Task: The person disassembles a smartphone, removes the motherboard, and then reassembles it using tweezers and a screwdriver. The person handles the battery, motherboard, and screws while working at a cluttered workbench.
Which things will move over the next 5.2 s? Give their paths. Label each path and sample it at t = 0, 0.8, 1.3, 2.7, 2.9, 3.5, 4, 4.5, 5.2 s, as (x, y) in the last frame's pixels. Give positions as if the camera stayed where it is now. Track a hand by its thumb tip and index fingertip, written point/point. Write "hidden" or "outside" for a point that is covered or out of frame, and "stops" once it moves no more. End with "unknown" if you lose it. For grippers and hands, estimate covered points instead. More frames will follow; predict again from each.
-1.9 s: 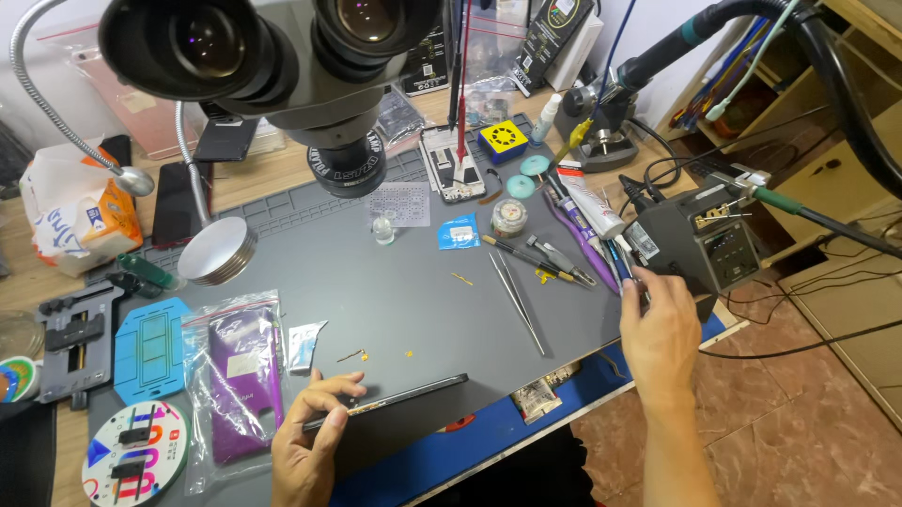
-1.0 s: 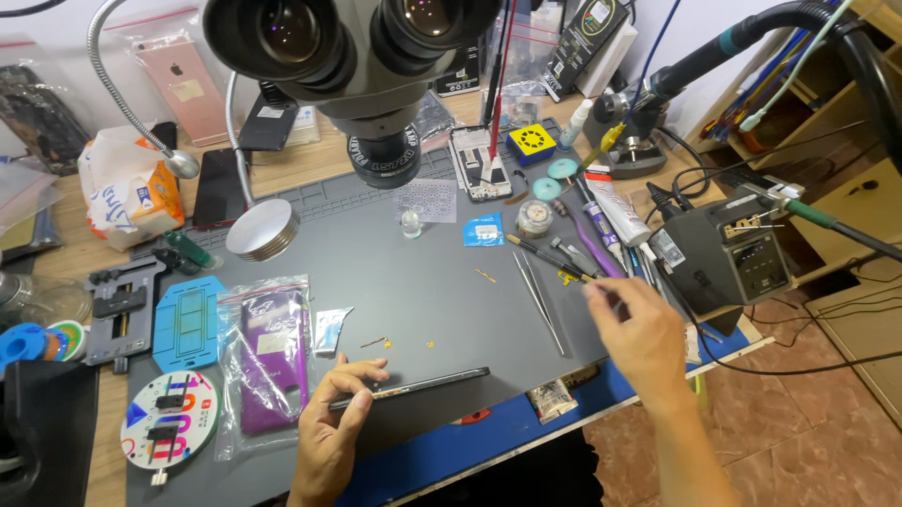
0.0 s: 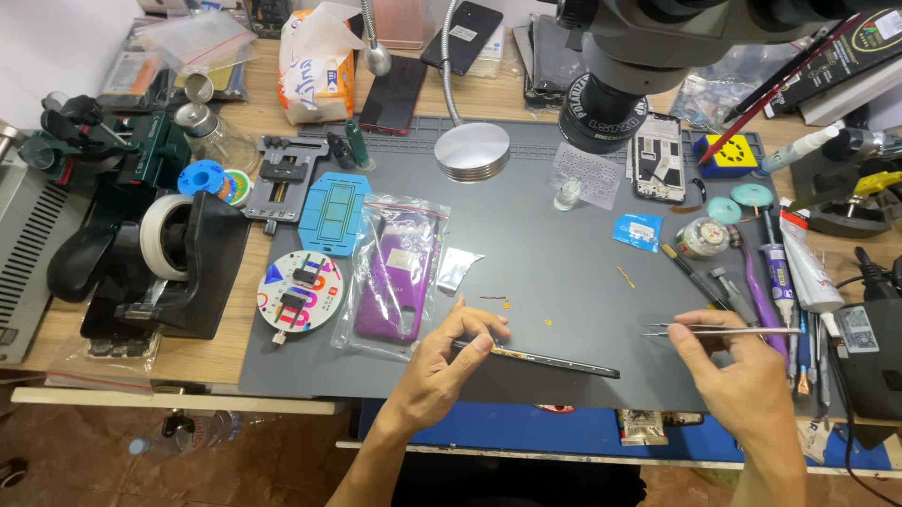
long metal tweezers: (722, 331) (577, 292) (564, 294) (559, 295) (558, 296) (564, 294) (572, 296) stops
right hand: (678, 332)/(678, 325) (545, 311)/(532, 319) (529, 319)/(518, 331) (526, 321)/(520, 329) (526, 322)/(520, 329) (534, 316)/(528, 325) (538, 321)/(530, 330) (547, 321)/(539, 331) (546, 319)/(542, 325)

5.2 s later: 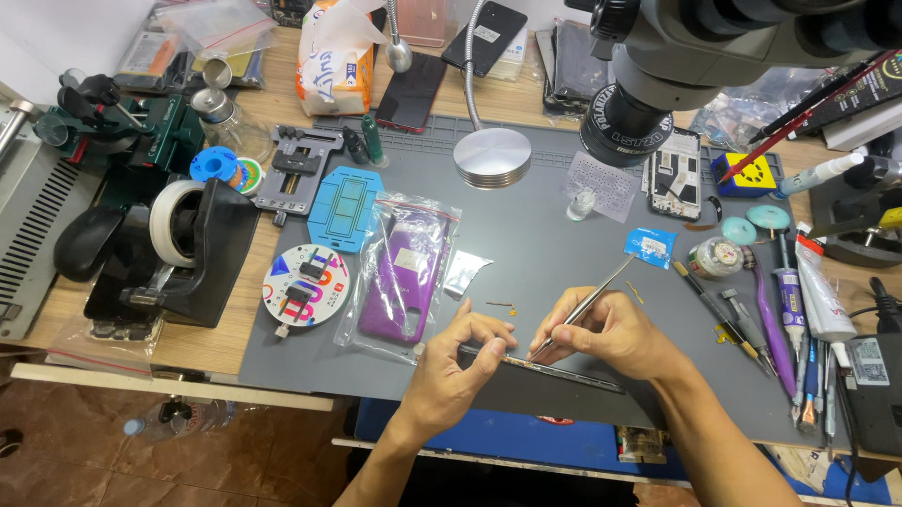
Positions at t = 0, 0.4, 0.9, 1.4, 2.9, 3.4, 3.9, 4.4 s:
opened smartphone with battery: (541, 369) (540, 366) (543, 368) (542, 368) (547, 376) (536, 396) (544, 392) (557, 352)
long metal tweezers: (582, 307) (579, 306) (567, 301) (567, 301) (679, 310) stops
left hand: (500, 341)/(502, 355) (500, 338)/(505, 353) (492, 341)/(502, 354) (492, 339)/(508, 350) (503, 357)/(493, 369) (496, 420)/(485, 402) (521, 438)/(502, 422) (485, 366)/(475, 306)
right hand: (553, 332)/(548, 337) (551, 329)/(546, 337) (532, 325)/(526, 331) (533, 325)/(526, 332) (639, 363)/(631, 329) (563, 442)/(548, 374) (570, 450)/(559, 343) (559, 413)/(602, 324)

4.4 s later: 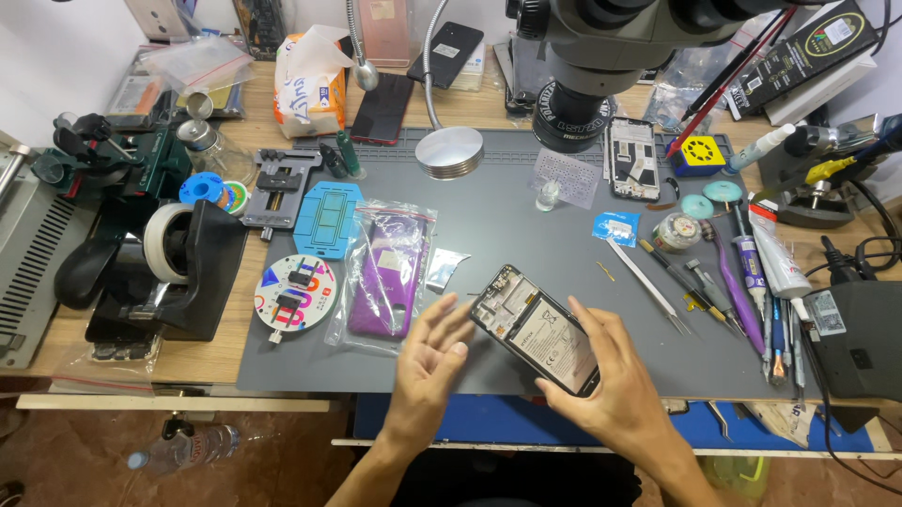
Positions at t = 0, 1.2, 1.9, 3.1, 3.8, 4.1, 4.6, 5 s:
opened smartphone with battery: (537, 334) (521, 332) (522, 347) stops
clear zip bag: (383, 273) (383, 273) (383, 273) (406, 263) (396, 211) (391, 215) (377, 212) (357, 209)
purple phone back cover with black inside: (386, 276) (386, 276) (386, 276) (407, 269) (396, 219) (397, 224) (408, 216) (421, 210)
green phone motherboard: hidden hidden hidden hidden hidden hidden (458, 216) (465, 235)
left hand: (465, 346)/(453, 295) (487, 318)/(495, 295) (485, 366)/(477, 357) (407, 346)/(390, 305) (348, 184)/(355, 191) (328, 190)/(338, 190) (267, 185)/(308, 182) (296, 200)/(283, 177)
right hand: (542, 389)/(573, 300) (516, 371)/(561, 317) (537, 397)/(541, 318) (439, 214)/(447, 221) (466, 221)/(452, 200) (463, 215)/(455, 203) (476, 197)/(468, 190) (486, 189)/(476, 186)

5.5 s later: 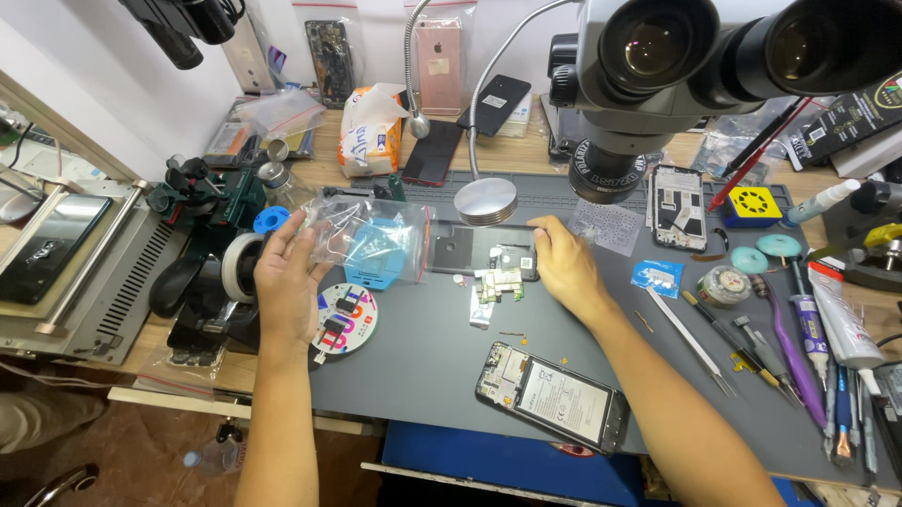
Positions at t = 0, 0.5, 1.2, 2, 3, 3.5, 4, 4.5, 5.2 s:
opened smartphone with battery: (551, 397) (551, 397) (551, 397) (551, 397) (551, 397) (552, 396) (550, 408) (541, 411) (521, 411)
green phone motherboard: (499, 283) (499, 283) (493, 289) (501, 293) (473, 278) (599, 362) (621, 371) (603, 338) (603, 338)
left hand: (309, 231)/(299, 212) (316, 239)/(284, 211) (411, 301)/(407, 272) (438, 320)/(432, 286) (427, 311)/(409, 284) (490, 434)/(475, 386) (518, 490)/(514, 462) (542, 478)/(537, 445) (521, 477)/(521, 443)
right hand: (543, 232)/(530, 228) (542, 233)/(535, 229) (517, 287)/(516, 267) (518, 314)/(521, 280) (504, 269)/(505, 267) (641, 374)/(638, 378) (659, 384)/(647, 383) (616, 391)/(623, 368) (518, 355)/(516, 334)

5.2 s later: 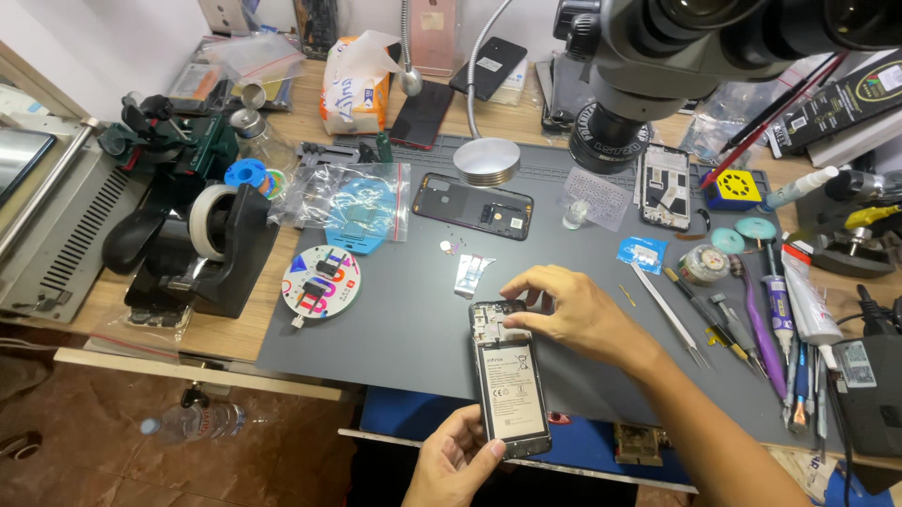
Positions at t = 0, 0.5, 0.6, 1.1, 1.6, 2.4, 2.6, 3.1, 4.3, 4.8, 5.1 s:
opened smartphone with battery: (509, 379) (473, 357) (469, 355) (463, 355) (464, 354) (466, 356) (466, 355) (463, 354) (504, 352) (493, 352) (495, 348)
left hand: (504, 443)/(504, 411) (472, 413)/(478, 382) (468, 411)/(474, 376) (462, 415)/(466, 381) (464, 414)/(467, 380) (463, 418)/(466, 384) (465, 419)/(466, 383) (460, 417)/(461, 381) (460, 319)/(476, 306) (452, 319)/(468, 298) (457, 317)/(484, 314)
right hand: (507, 324)/(505, 303) (466, 294)/(474, 292) (466, 291)/(472, 289) (487, 270)/(489, 270) (468, 293)/(467, 288) (483, 278)/(485, 271) (463, 297)/(462, 284) (492, 274)/(498, 273) (524, 351)/(496, 331) (519, 363)/(505, 329) (515, 362)/(497, 337)

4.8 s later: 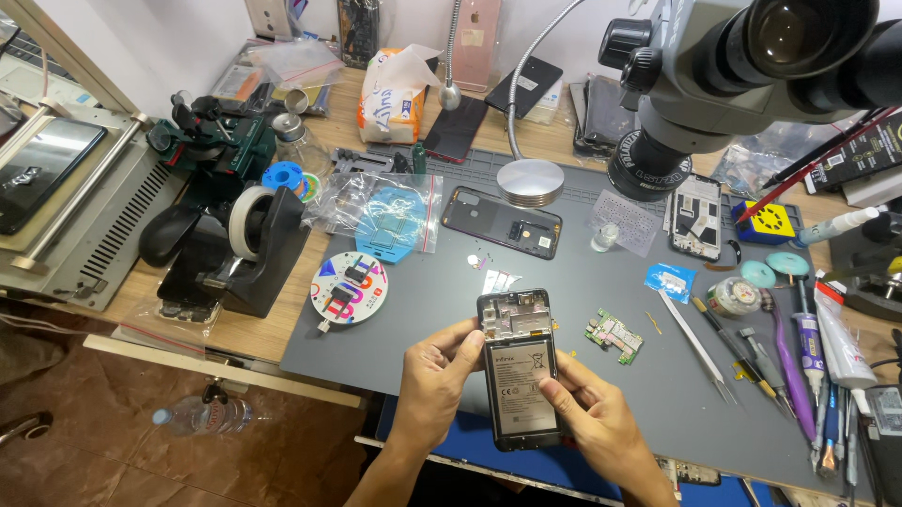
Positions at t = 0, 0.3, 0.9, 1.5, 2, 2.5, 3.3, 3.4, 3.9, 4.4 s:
long metal tweezers: (696, 346) (696, 346) (687, 332) (596, 333) (579, 325) (578, 324) (576, 323) (576, 324) (578, 329) (581, 337)
left hand: (483, 334)/(498, 314) (485, 332)/(512, 331) (494, 326)/(519, 318) (494, 324)/(520, 321) (495, 323)/(521, 322) (494, 322)/(521, 319) (494, 323)/(522, 322) (494, 329)/(515, 324) (498, 333)/(503, 339) (498, 333)/(500, 339)
right hand: (545, 383)/(530, 347) (540, 382)/(522, 354) (692, 350)/(698, 349) (588, 334)/(591, 325) (570, 320)/(580, 317) (570, 320)/(578, 316) (565, 318)/(576, 314) (565, 319)/(574, 316) (563, 324)/(573, 322) (563, 338)/(574, 330)

